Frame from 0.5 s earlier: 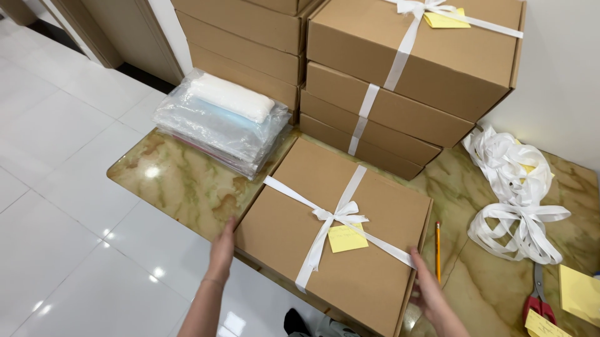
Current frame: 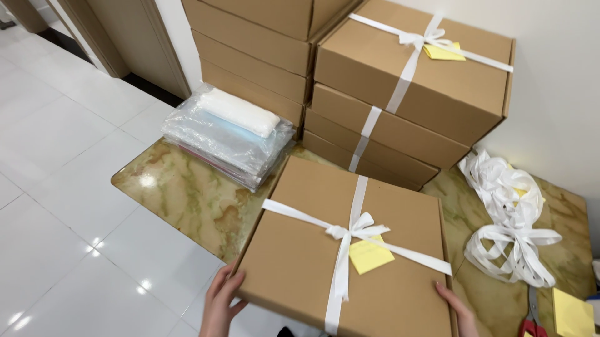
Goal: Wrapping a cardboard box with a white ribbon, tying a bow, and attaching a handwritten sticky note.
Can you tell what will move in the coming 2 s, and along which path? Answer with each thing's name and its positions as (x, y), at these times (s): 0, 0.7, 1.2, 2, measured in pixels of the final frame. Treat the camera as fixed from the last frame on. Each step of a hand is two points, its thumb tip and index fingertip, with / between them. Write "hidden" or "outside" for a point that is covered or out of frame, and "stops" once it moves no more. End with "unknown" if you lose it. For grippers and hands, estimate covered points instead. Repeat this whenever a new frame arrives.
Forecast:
cardboard box with white ribbon bow and yellow note: (347, 251) (388, 83) (519, 28) (435, 32)
left hand: (241, 273)/(244, 263) (189, 148)/(191, 131) (402, 6)/(370, 1) (354, 20)/(315, 13)
right hand: (437, 283)/(428, 279) (547, 138)/(519, 139) outside (548, 38)/(531, 53)

